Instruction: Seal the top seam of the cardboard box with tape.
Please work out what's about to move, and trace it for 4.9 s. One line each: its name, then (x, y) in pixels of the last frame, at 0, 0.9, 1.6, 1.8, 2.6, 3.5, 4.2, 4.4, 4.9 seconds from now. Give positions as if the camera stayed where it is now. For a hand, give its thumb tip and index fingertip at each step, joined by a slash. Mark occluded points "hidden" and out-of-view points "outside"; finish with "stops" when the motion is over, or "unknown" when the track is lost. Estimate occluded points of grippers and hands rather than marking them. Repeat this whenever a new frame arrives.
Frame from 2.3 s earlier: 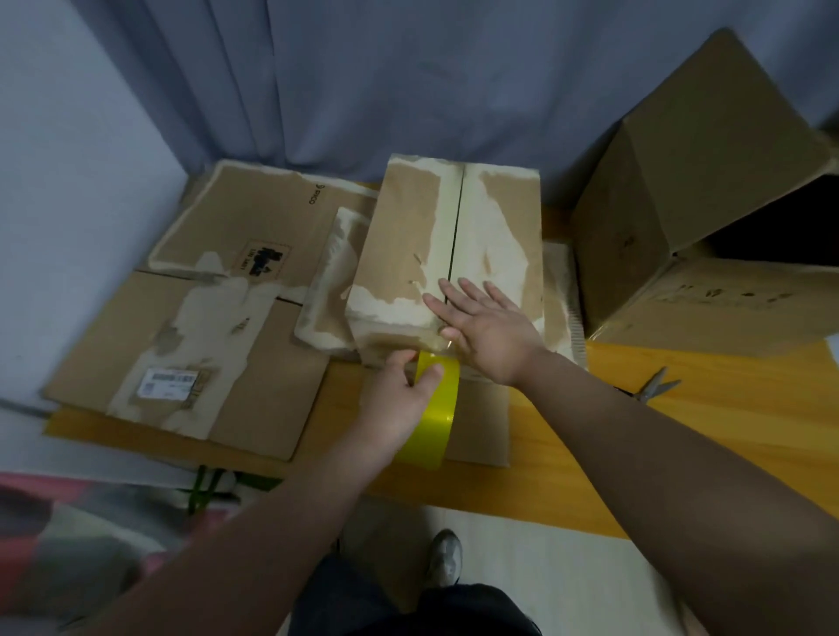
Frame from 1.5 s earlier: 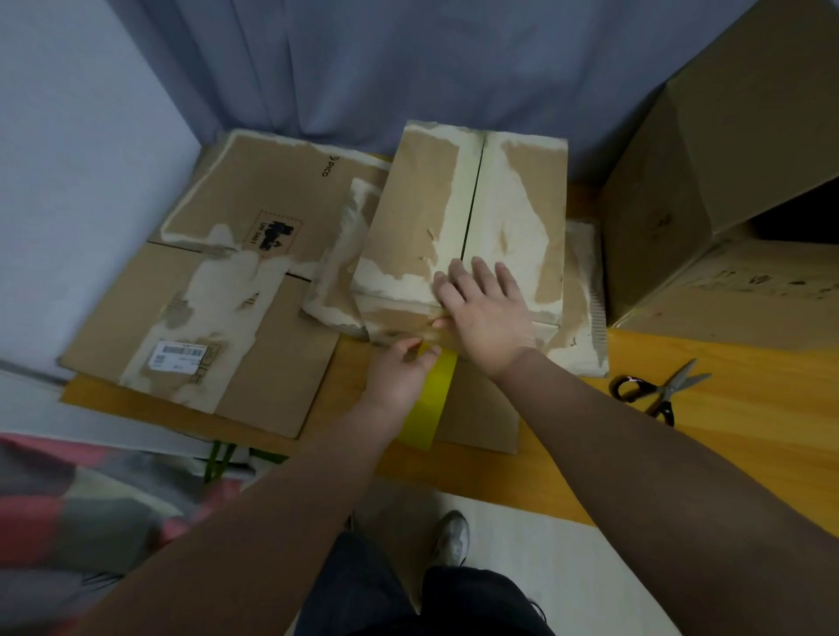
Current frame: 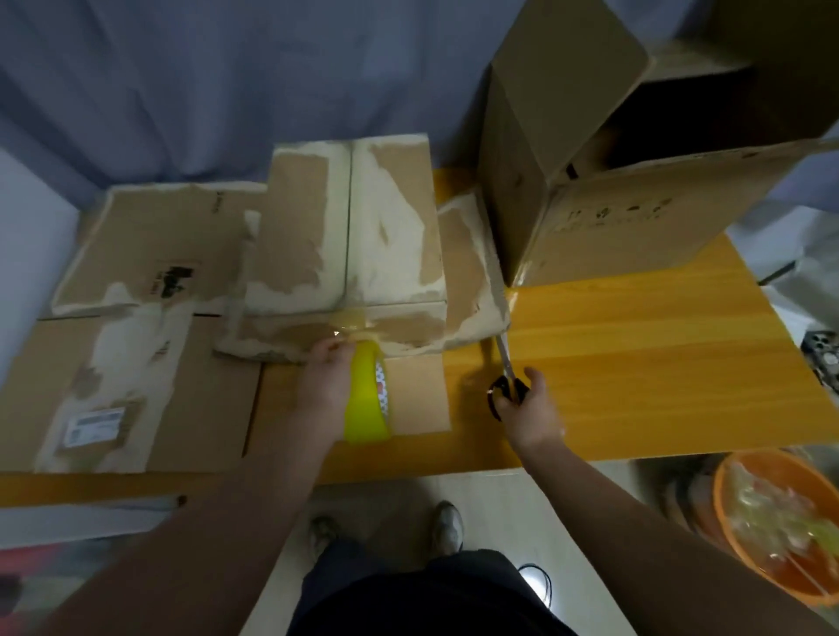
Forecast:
yellow packing tape roll: (366, 391) (346, 400) (345, 400) (347, 400) (346, 415) (240, 395) (230, 386) (225, 385) (251, 383)
black-handled scissors: (509, 376) (426, 392) (357, 343) (357, 345) (527, 365) hidden (393, 382) stops
left hand: (351, 339)/(345, 339) (338, 340)/(336, 341) (336, 340)/(339, 346) (337, 341)/(339, 344) (328, 360)/(332, 360) (235, 328)/(239, 333) (229, 319)/(231, 323) (223, 315)/(224, 320) (233, 321)/(238, 325)
right hand: (498, 391)/(525, 368) (430, 418)/(440, 401) (371, 367)/(395, 363) (378, 374)/(386, 363) (520, 388)/(557, 374) (311, 264)/(318, 237) (329, 335)/(334, 275) (336, 314)/(341, 277) (312, 309)/(327, 283)

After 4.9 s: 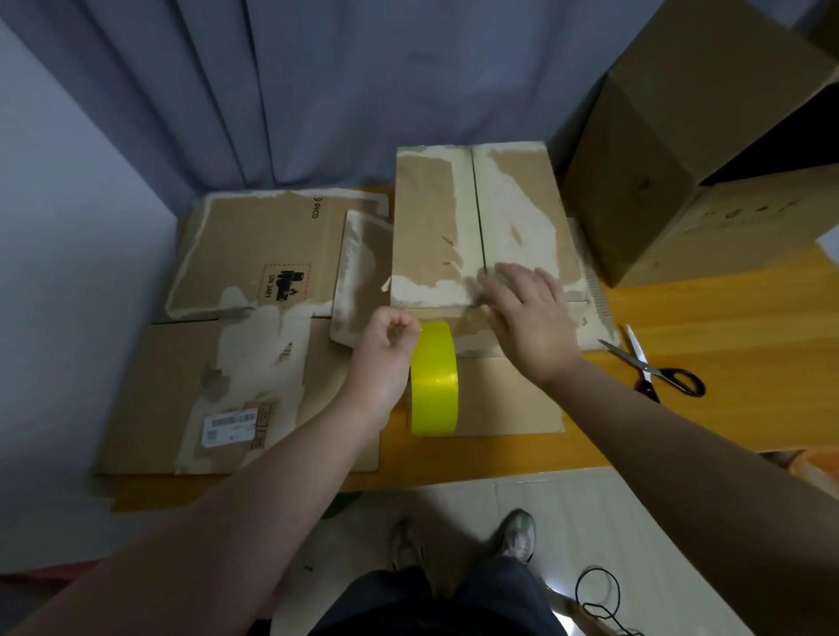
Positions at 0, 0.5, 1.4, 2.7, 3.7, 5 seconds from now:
yellow packing tape roll: (434, 378) (436, 365) (462, 294) (491, 283) (505, 286) (484, 287)
left hand: (415, 317)/(418, 322) (423, 313)/(421, 314) (380, 253)/(384, 269) (375, 296)/(371, 296) (357, 294)/(355, 298) (386, 314)/(389, 328)
right hand: (481, 307)/(483, 282) (435, 316)/(436, 311) (468, 318)/(499, 212) (465, 294)/(440, 231) (522, 290)/(489, 227) (492, 273)/(463, 230)

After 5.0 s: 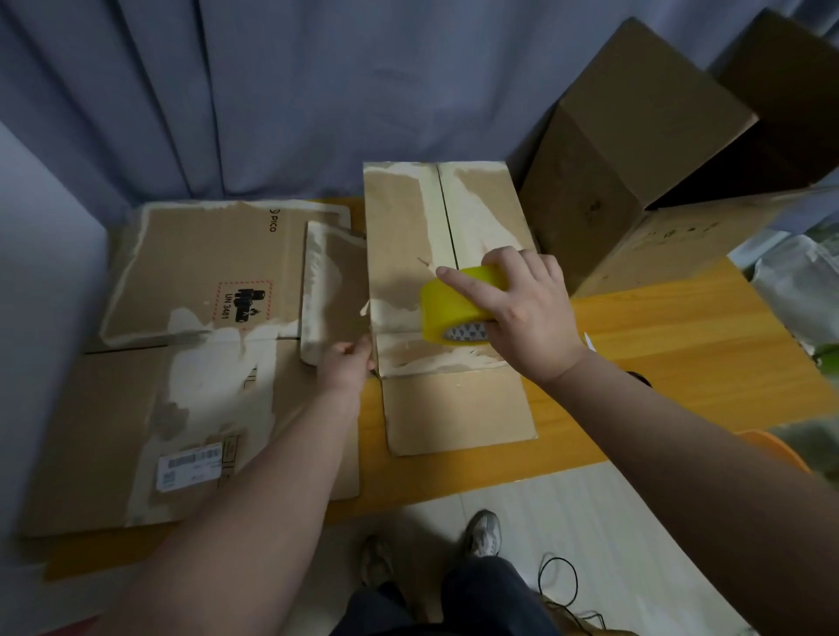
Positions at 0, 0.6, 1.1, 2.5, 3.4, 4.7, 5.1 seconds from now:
yellow packing tape roll: (465, 307) (465, 309) (463, 299) (566, 297) (580, 296) (624, 347) (624, 347)
left hand: (363, 334)/(366, 349) (357, 335)/(378, 343) (382, 347)/(394, 288) (411, 383)/(400, 311) (481, 375)/(468, 295) (521, 357)/(511, 291) (412, 346)/(399, 336)
right hand: (480, 296)/(449, 254) (474, 305)/(447, 259) (476, 303)/(445, 246) (571, 293)/(517, 259) (582, 303)/(531, 272) (595, 330)/(541, 301) (593, 340)/(549, 300)

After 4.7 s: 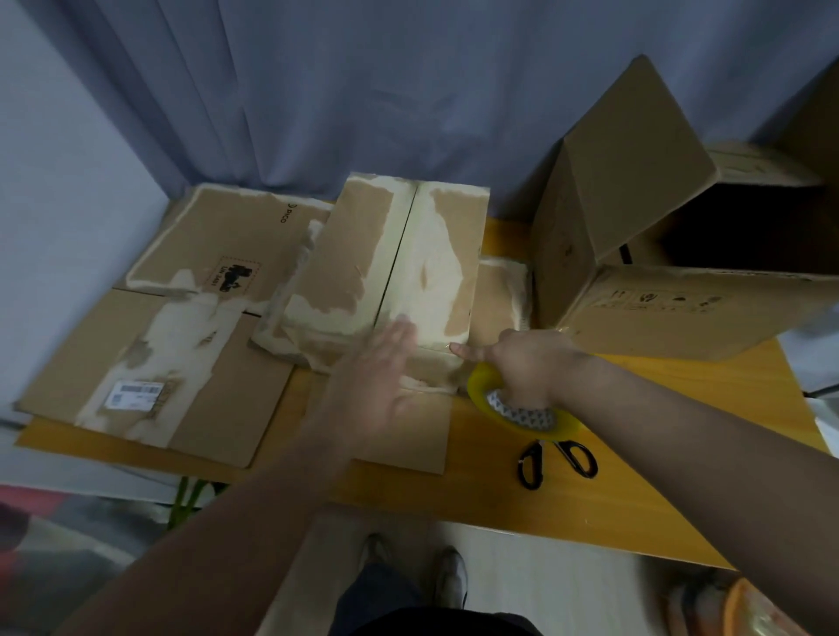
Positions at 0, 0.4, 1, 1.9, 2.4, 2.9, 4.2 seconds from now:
yellow packing tape roll: (522, 404) (520, 403) (457, 404) (396, 424) (410, 423) (407, 412) (399, 433)
small cardboard box with pale patches: (392, 282) (392, 282) (355, 270) (358, 285) stops
left hand: (415, 383)/(414, 314) (310, 342)/(310, 331) (270, 282)/(269, 284) (362, 375)/(351, 380) (368, 378)/(363, 390) (385, 387)/(348, 395) (354, 404)/(355, 401)
right hand: (497, 377)/(447, 332) (489, 386)/(455, 333) (436, 388)/(398, 333) (375, 393)/(344, 359) (356, 352)/(315, 342) (348, 367)/(311, 340) (473, 457)/(471, 438)

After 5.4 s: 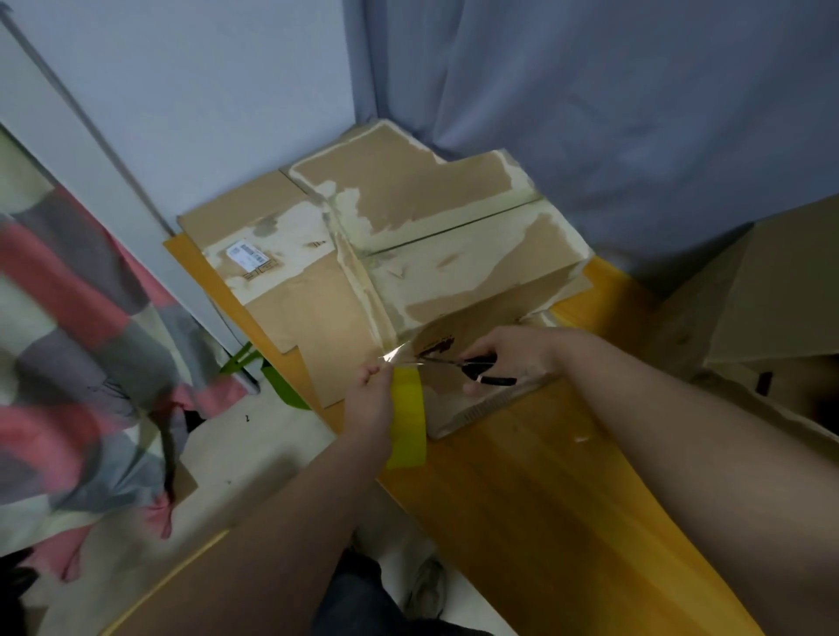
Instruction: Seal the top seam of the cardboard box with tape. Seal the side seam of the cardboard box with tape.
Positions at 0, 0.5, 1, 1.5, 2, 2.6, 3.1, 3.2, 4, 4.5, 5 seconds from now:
yellow packing tape roll: (405, 416) (402, 414) (401, 415) (419, 446) (524, 472) (546, 472) (569, 467) (564, 461) (563, 445) (561, 452) (561, 452)
black-handled scissors: (458, 365) (440, 357) (431, 358) (484, 396) (626, 507) (680, 557) (680, 557) (680, 557) (636, 509) (629, 506) (629, 506)
small cardboard box with pale patches: (452, 262) (452, 262) (452, 262) (452, 262) (452, 262) (452, 262) (452, 262) (452, 262) (452, 262) (449, 250) (451, 238)
left hand: (386, 359)/(394, 369) (389, 360)/(392, 367) (388, 361)/(390, 371) (421, 392)/(424, 400) (544, 442)/(551, 432) (576, 443)/(584, 427) (589, 452)/(585, 408) (590, 439)/(586, 403) (565, 485)/(604, 481) (473, 348)/(474, 341) (431, 300)/(482, 296)
right hand: (456, 388)/(451, 370) (440, 376)/(435, 369) (451, 368)/(428, 358) (478, 414)/(484, 401) (607, 471)/(609, 447) (587, 447)/(602, 391) (607, 436)/(618, 429) (610, 440)/(602, 442) (666, 527)/(652, 499) (517, 355)/(529, 343) (503, 321)/(491, 305)

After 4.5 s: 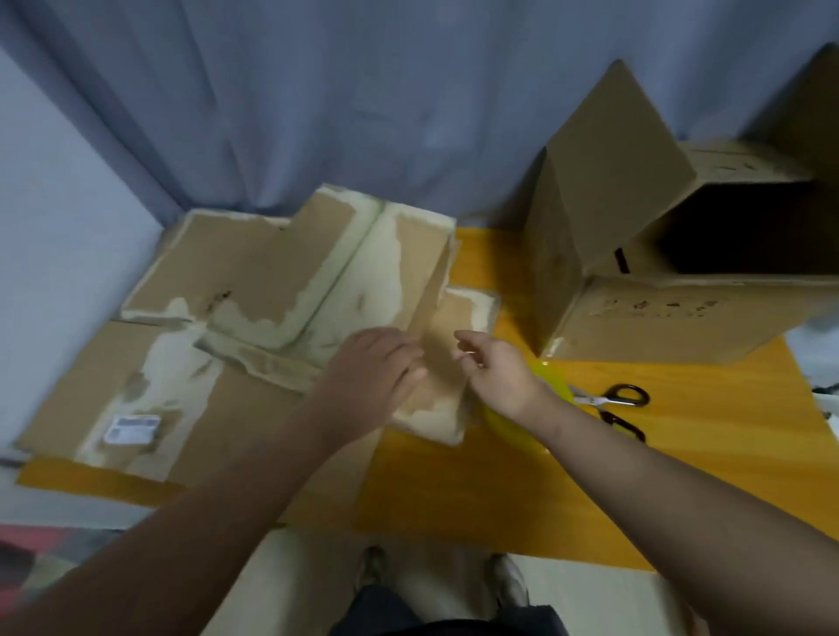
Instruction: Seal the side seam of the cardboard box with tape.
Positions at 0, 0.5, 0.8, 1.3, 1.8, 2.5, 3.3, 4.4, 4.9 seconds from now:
small cardboard box with pale patches: (341, 300) (334, 290) (334, 290) (334, 290) (334, 290) (348, 294) (362, 298) (362, 298) (365, 312)
left hand: (420, 374)/(415, 365) (355, 355)/(396, 323) (381, 381)/(400, 333) (369, 374)/(391, 352) (366, 417)/(389, 349) (281, 321)/(304, 296) (302, 358)/(314, 293) (402, 371)/(405, 334) (300, 347)/(302, 296)
right hand: (455, 353)/(456, 335) (427, 333)/(409, 326) (423, 395)/(415, 366) (406, 380)/(398, 326) (412, 372)/(412, 331) (283, 323)/(307, 278) (303, 353)/(320, 302) (405, 362)/(411, 329) (418, 339)/(412, 335)

